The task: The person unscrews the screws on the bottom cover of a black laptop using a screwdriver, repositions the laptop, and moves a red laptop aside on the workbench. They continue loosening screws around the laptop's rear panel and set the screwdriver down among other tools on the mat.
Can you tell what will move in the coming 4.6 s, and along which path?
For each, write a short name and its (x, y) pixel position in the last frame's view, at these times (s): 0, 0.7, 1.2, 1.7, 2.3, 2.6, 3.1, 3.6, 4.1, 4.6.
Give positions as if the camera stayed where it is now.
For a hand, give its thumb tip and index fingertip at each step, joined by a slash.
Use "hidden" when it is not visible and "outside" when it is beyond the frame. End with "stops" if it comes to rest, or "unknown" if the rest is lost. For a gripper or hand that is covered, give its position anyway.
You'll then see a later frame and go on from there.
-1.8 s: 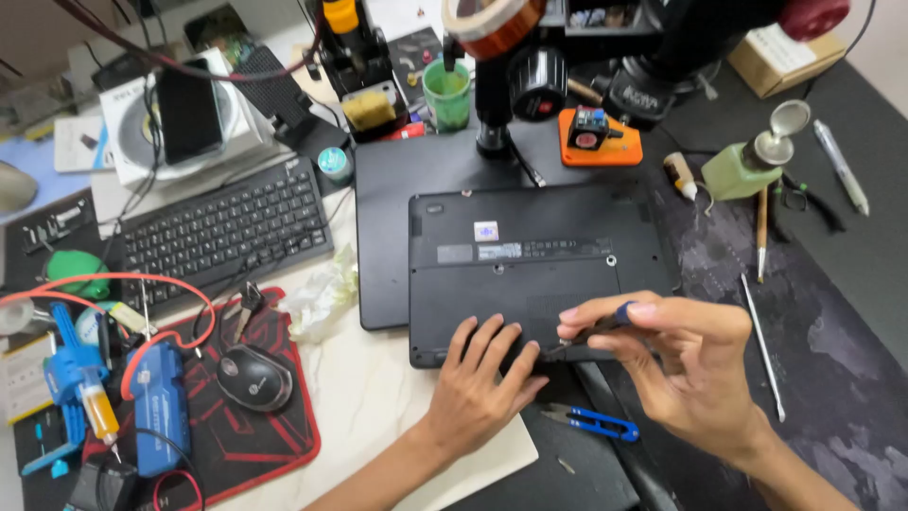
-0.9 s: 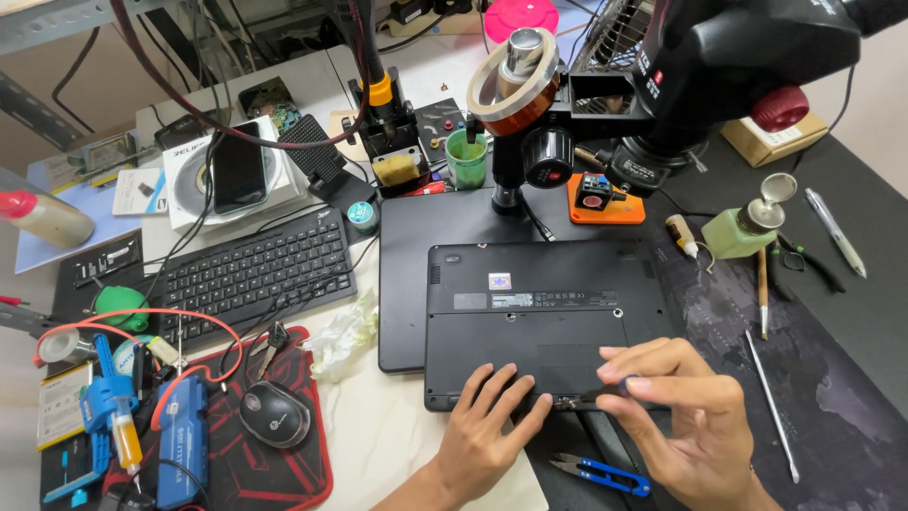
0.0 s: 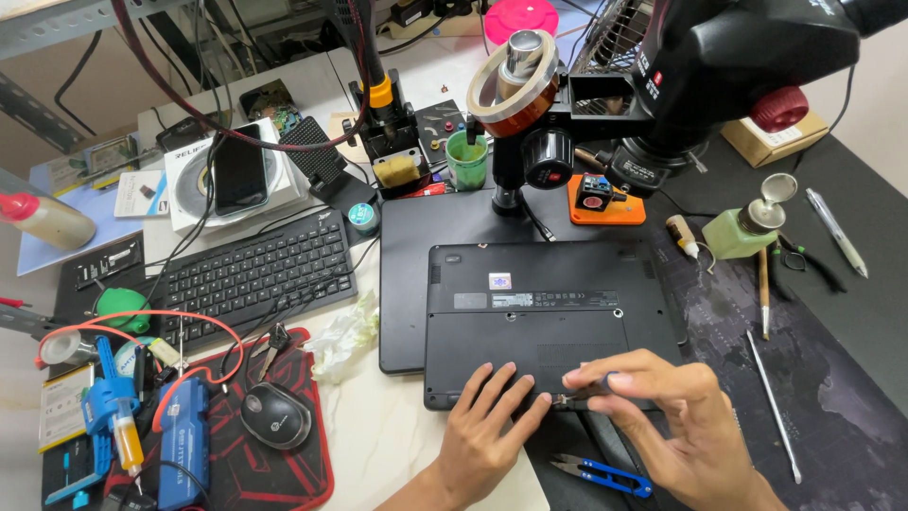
small red Acer laptop with black underside: (549, 324) (544, 316) (543, 316) (540, 315) (543, 316) (526, 312) (536, 315) (541, 320) (551, 328) (559, 332)
precision screwdriver with blue cap: (592, 389) (581, 385) (582, 388) (573, 391) (575, 372) (734, 260) (704, 313) (703, 326) stops
left hand: (520, 421)/(543, 394) (516, 412)/(533, 387) (516, 412)/(533, 386) (514, 408)/(528, 385) (518, 409)/(532, 383) (504, 406)/(528, 382) (507, 407)/(533, 379) (492, 402)/(521, 369) (497, 401)/(527, 367) (508, 408)/(542, 379)
right hand: (599, 411)/(624, 376) (578, 404)/(611, 368) (577, 415)/(612, 382) (581, 410)/(598, 382) (570, 400)/(603, 360) (732, 279)/(803, 218) (693, 322)/(697, 291) (694, 334)/(698, 305) (665, 356)/(672, 328) (668, 340)/(648, 348)

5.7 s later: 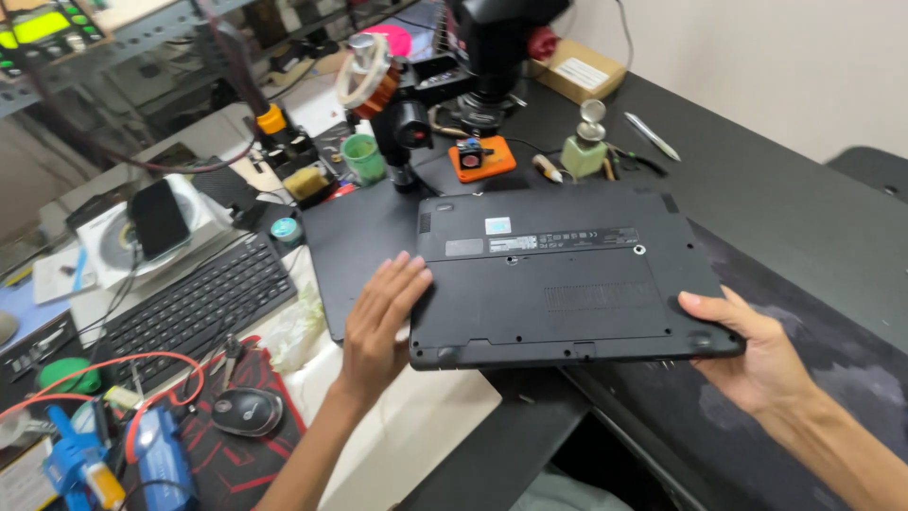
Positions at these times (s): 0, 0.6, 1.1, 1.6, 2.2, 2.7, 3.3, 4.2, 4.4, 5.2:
small red Acer laptop with black underside: (565, 280) (811, 493) outside (875, 477) (848, 296) stops
left hand: (431, 312)/(431, 274) (715, 461)/(792, 471) outside (871, 350)/(851, 357) (820, 231)/(793, 226) (821, 269)/(823, 213) outside outside outside outside
right hand: (696, 296)/(674, 285) outside outside outside outside outside unknown

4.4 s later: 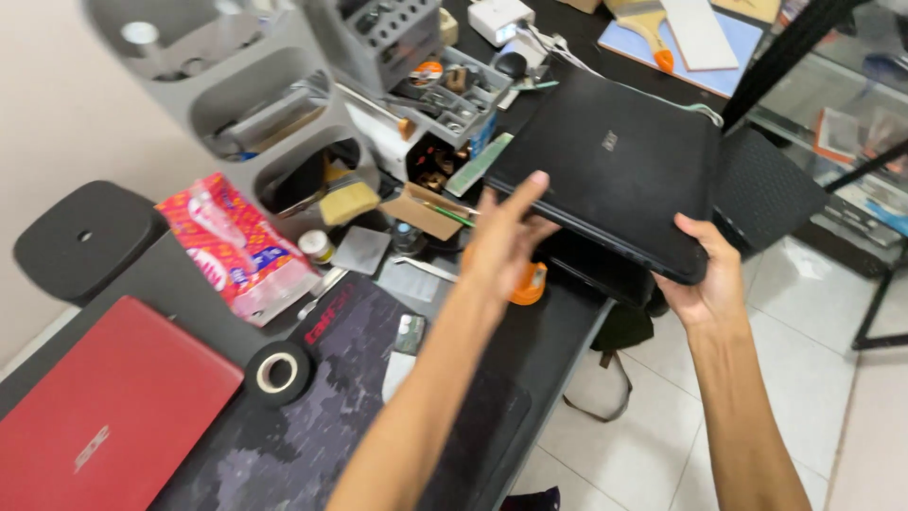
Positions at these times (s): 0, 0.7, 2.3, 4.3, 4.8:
blue-black Acer laptop: (610, 156) (446, 350) outside stops
black Acer laptop: (589, 267) (589, 267) (589, 267) (597, 272) outside
left hand: (542, 180)/(526, 169) outside/(246, 451) outside (496, 336)/(506, 303) outside
right hand: (683, 220)/(667, 207) (566, 330)/(562, 288) (431, 487)/(418, 414) (705, 356)/(666, 306) unknown

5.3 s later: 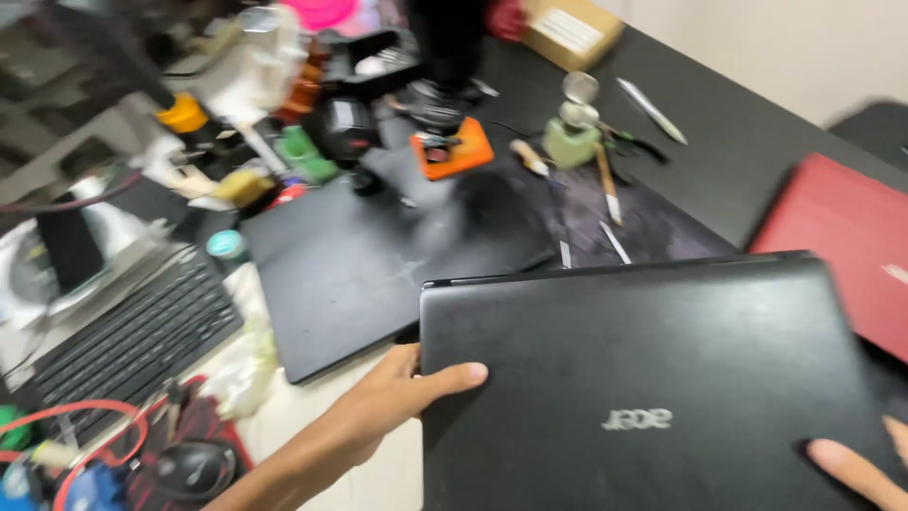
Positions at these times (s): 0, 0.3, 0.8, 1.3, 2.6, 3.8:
small red Acer laptop with black underside: (854, 248) (854, 248) (854, 248) (854, 248) (881, 280) outside
black Acer laptop: (645, 405) (485, 346) (425, 313) (415, 315) (490, 238) (490, 238)
left hand: (476, 374)/(475, 370) (338, 351)/(349, 352) (293, 319)/(300, 323) (297, 330)/(285, 311) (752, 222)/(738, 224) (671, 420)/(681, 383)
right hand: (848, 450)/(838, 426) (595, 329)/(603, 324) (517, 296)/(547, 310) (514, 299)/(563, 314) outside outside

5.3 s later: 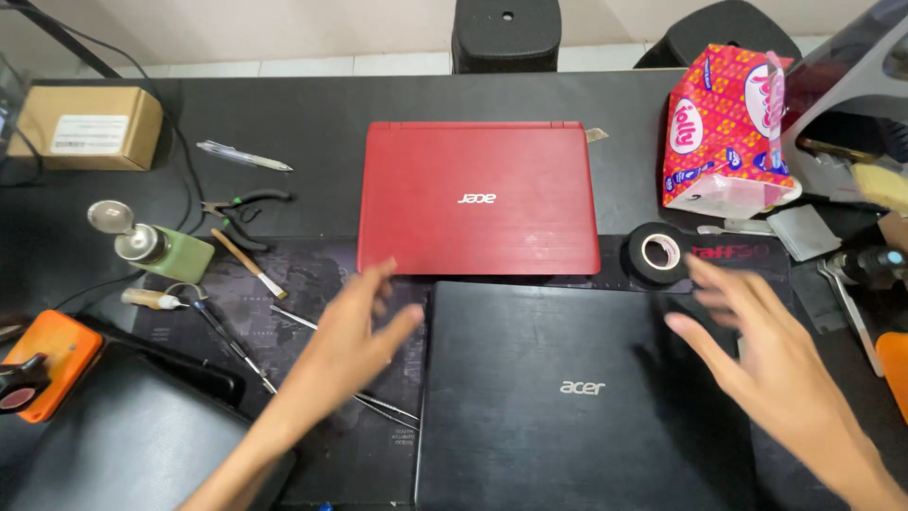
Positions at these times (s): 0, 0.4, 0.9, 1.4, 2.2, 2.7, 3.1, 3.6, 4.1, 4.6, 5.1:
blue-black Acer laptop: (582, 392) (583, 395) (564, 364) (473, 201) (474, 207) (452, 207) (651, 251) outside outside outside outside
left hand: (417, 314)/(391, 261) (471, 397)/(426, 327) (414, 337)/(398, 282) (352, 176)/(327, 139) (373, 201)/(359, 212) (321, 217)/(289, 227) unknown
right hand: (676, 328)/(695, 258) (705, 412)/(745, 369) (710, 366)/(722, 311) (585, 181)/(614, 163) (571, 202)/(597, 173) (591, 188)/(586, 159) (824, 239)/(795, 181) outside outside outside outside

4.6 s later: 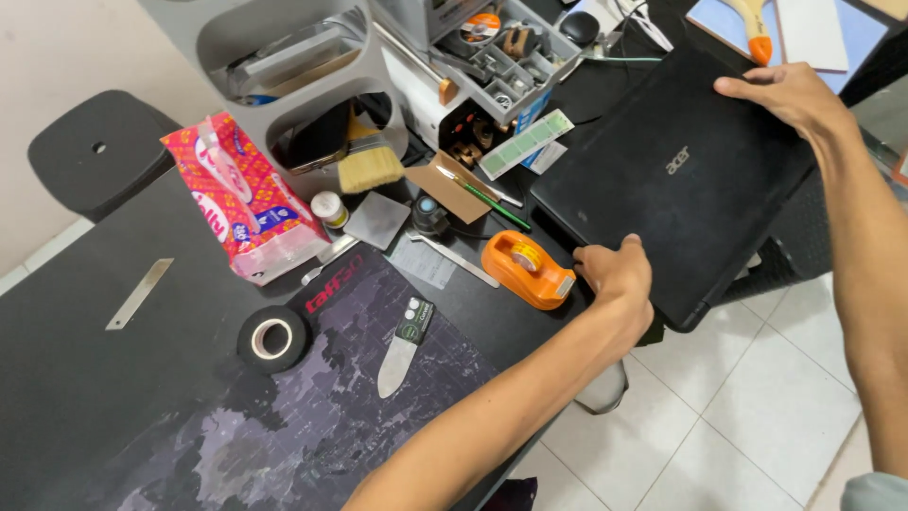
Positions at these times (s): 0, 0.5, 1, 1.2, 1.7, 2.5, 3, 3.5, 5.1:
blue-black Acer laptop: (677, 177) (676, 179) (568, 267) (568, 267) hidden hidden hidden hidden hidden
roll of black tape: (272, 338) (272, 338) (288, 345) (308, 325) (261, 349) hidden hidden hidden hidden
left hand: (633, 239)/(583, 252) (645, 275)/(587, 253) (329, 363)/(232, 332) (334, 355)/(265, 315) (259, 459)/(221, 408) outside outside outside outside
right hand: (717, 91)/(738, 84) (700, 108)/(726, 95) unknown

